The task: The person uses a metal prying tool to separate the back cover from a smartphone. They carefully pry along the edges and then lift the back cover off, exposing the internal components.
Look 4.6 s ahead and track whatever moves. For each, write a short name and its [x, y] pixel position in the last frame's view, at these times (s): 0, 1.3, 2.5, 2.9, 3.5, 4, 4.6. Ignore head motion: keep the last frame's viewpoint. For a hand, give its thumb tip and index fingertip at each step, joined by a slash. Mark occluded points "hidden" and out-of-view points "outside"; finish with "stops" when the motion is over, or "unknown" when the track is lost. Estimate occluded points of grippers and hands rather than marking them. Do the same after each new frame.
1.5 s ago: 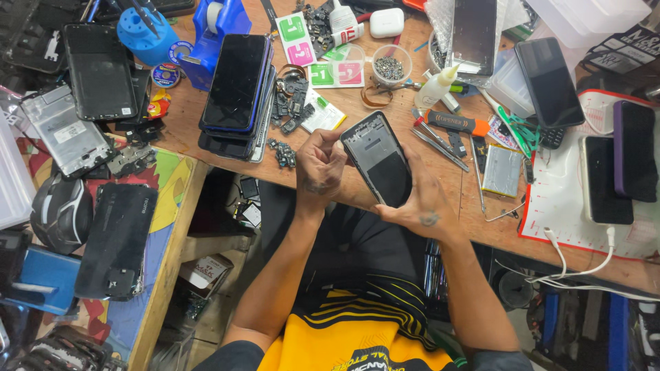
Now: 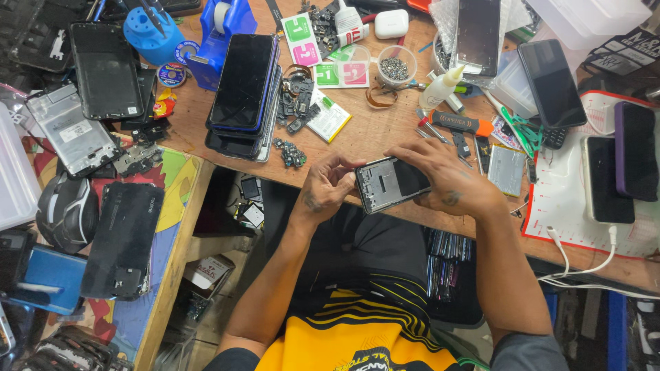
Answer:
smartphone inner chassis: [395, 182] [406, 138] [397, 144] [392, 150] [387, 153] [389, 153] [407, 157]
green-edged phone outer frame: [395, 182] [404, 138] [397, 144] [392, 150] [387, 153] [389, 153] [407, 157]
left hand: [355, 175]/[362, 168] [377, 184]/[378, 172] [381, 162]/[384, 140] [373, 144]/[370, 117] [364, 141]/[360, 120] [359, 140]/[355, 121] [363, 142]/[370, 133]
right hand: [421, 207]/[389, 152] [381, 164]/[428, 134] [383, 174]/[414, 130] [384, 184]/[407, 135] [386, 190]/[404, 141] [393, 190]/[405, 141] [416, 196]/[418, 143]

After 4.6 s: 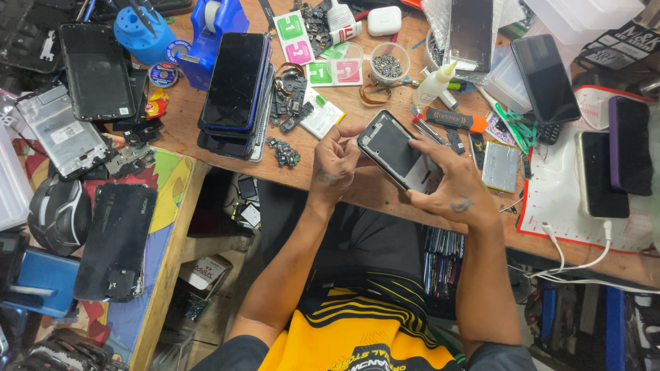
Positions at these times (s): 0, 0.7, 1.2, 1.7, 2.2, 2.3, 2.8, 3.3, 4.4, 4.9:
smartphone inner chassis: [401, 155] [407, 158] [411, 168] [408, 174] [409, 175] [409, 176] [408, 175] hidden hidden [409, 154]
green phone back cover with gray inside: hidden hidden hidden hidden hidden hidden hidden [423, 153] [401, 139] [402, 133]
green-edged phone outer frame: [401, 155] [407, 158] [411, 168] [408, 174] [409, 175] [409, 176] [408, 175] hidden [412, 141] [412, 144]
left hand: [357, 140]/[364, 131] [363, 150]/[365, 127] [371, 159]/[378, 142] [372, 155]/[375, 148] [372, 154]/[378, 155] [371, 153]/[378, 156] [370, 148]/[375, 155] [380, 152]/[377, 127] [408, 198]/[393, 161] [386, 182]/[384, 158]
right hand: [411, 194]/[412, 140] [418, 197]/[414, 144] [425, 206]/[418, 150] [425, 211]/[415, 154] [428, 212]/[414, 155] [428, 214]/[412, 157] [428, 212]/[409, 157] [463, 166]/[408, 148] [416, 162]/[403, 140] [416, 159]/[394, 134]

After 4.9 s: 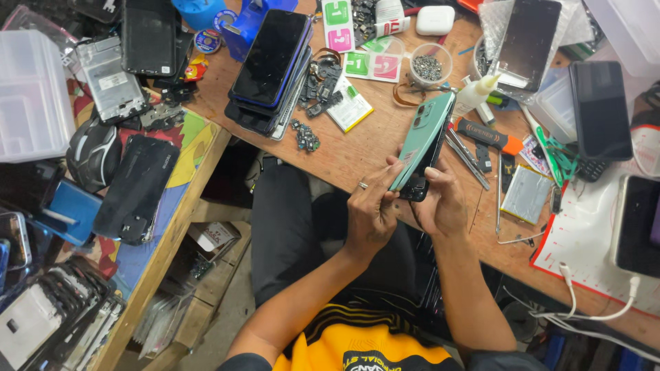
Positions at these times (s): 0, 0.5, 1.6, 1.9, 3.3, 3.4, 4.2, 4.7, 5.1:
smartphone inner chassis: [427, 165] [431, 163] [431, 167] hidden hidden hidden [433, 162] [411, 158] [424, 156]
green phone back cover with gray inside: [423, 141] [426, 141] [418, 153] [426, 152] [416, 142] [416, 143] [431, 130] [401, 151] [384, 157]
green-edged phone outer frame: [433, 155] [436, 153] [433, 163] [443, 163] [428, 149] [428, 149] [439, 155] [415, 158] [424, 156]
left hand: [392, 187]/[397, 162] [393, 184]/[397, 158] [406, 211]/[409, 152] [424, 217]/[404, 149] [406, 204]/[404, 135] [403, 203]/[402, 133] [393, 182]/[407, 147] [399, 139]/[404, 75] [385, 123]/[393, 90]
right hand: [432, 172]/[418, 141] [432, 171]/[420, 135] [422, 192]/[418, 157] [439, 185]/[422, 161] [420, 182]/[421, 150] [417, 183]/[418, 151] [435, 179]/[429, 145] [400, 195]/[408, 150] [440, 191]/[421, 163]

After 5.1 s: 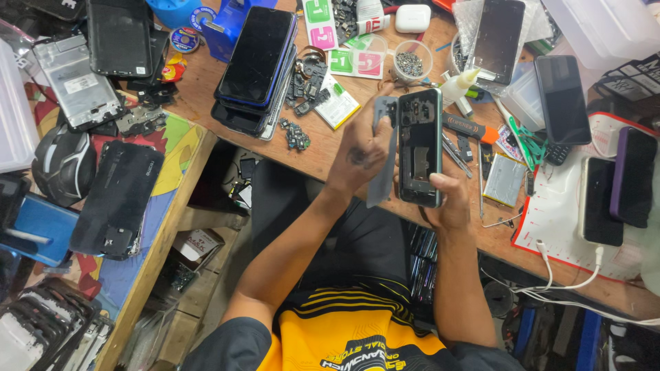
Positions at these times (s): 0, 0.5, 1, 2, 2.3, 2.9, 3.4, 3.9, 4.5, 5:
smartphone inner chassis: [420, 147] [432, 153] [431, 159] [424, 160] [429, 163] [418, 152] [420, 156] [416, 159] stops
green phone back cover with gray inside: [383, 151] [370, 152] [364, 147] [374, 139] stops
green-edged phone outer frame: [420, 147] [432, 153] [431, 159] [424, 160] [429, 163] [421, 152] [420, 156] [416, 159] stops
left hand: [385, 118]/[389, 85] [364, 117]/[371, 100] [364, 120]/[352, 88] [368, 122]/[360, 85] [411, 156]/[404, 112] [443, 179]/[407, 123] [448, 180]/[404, 127] [442, 186]/[400, 130] [432, 193]/[390, 133] [424, 195]/[390, 130]
right hand: [438, 179]/[416, 154] [466, 173]/[422, 144] [465, 179]/[423, 146] [461, 173]/[417, 149] [458, 176]/[420, 157] [447, 169]/[451, 152] [443, 164]/[448, 146] [444, 155]/[444, 150] [452, 135]/[455, 121] [457, 135]/[456, 127]

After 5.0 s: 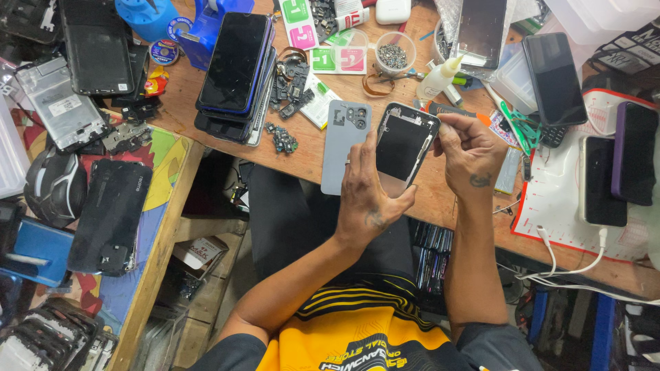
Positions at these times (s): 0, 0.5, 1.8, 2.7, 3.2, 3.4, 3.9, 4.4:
smartphone inner chassis: [400, 156] [393, 153] [390, 168] [386, 156] [369, 151] [367, 155] [358, 156] [352, 147]
green-edged phone outer frame: [400, 156] [393, 153] [390, 168] [392, 160] [400, 165] [407, 165] [406, 160] [415, 149]
left hand: [412, 189]/[372, 126] [395, 190]/[371, 121] [382, 200]/[390, 131] [392, 172]/[386, 124] [364, 155]/[387, 137] [353, 155]/[384, 146] [346, 165]/[376, 141] [340, 153]/[367, 139]
right hand: [444, 126]/[442, 118] [440, 131]/[434, 121] [430, 135]/[425, 118] [425, 141]/[424, 106] [429, 129]/[429, 105] [436, 127]/[434, 109] [430, 140]/[433, 114] [433, 132]/[439, 111]

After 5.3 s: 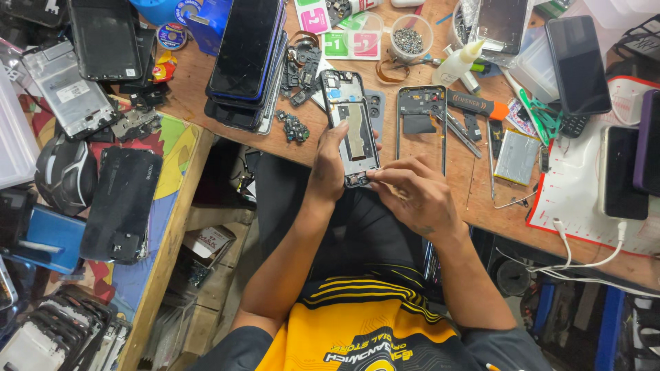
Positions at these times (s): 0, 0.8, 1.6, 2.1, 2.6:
right hand: [372, 182]/[375, 170] [367, 190]/[368, 182] [369, 181]/[372, 174] [368, 180]/[371, 173] [368, 177]/[372, 166]

